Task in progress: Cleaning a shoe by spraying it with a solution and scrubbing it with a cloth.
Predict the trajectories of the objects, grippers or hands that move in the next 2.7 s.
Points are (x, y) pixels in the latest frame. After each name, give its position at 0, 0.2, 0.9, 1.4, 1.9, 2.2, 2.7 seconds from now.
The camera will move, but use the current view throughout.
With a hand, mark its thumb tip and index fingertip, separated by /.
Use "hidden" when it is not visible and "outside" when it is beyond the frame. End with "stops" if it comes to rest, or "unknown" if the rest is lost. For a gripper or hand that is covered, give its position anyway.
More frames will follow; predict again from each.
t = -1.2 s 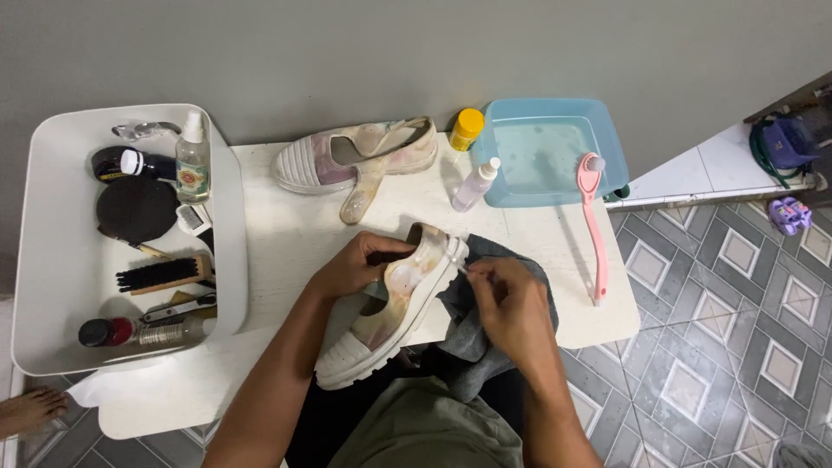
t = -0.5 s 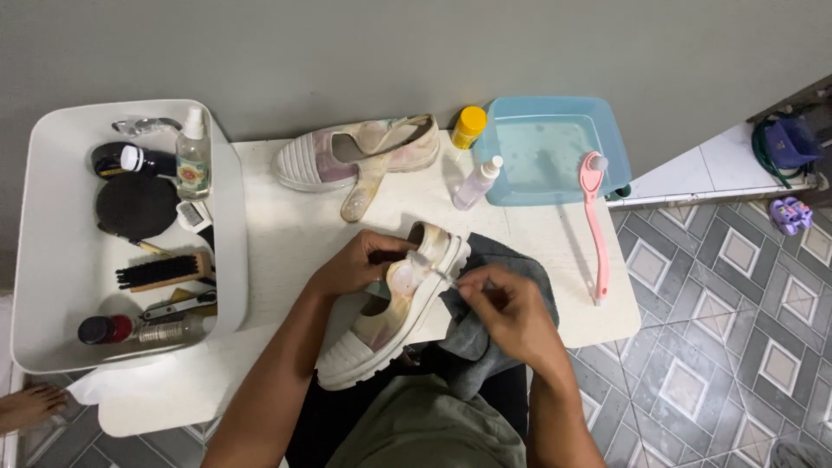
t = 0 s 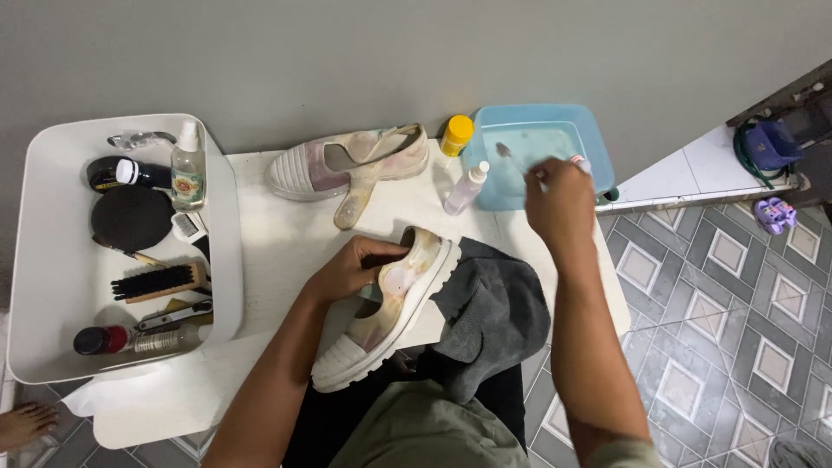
small clear toothbrush: (517, 164) (504, 183) (448, 265) (441, 261) (414, 271) (409, 283) (452, 261)
right hand: (529, 175)/(532, 173) (518, 176)/(519, 176) (464, 277)/(456, 267) (453, 276)/(447, 266) (434, 290)/(424, 285) (428, 298)/(421, 291) (469, 270)/(460, 265)

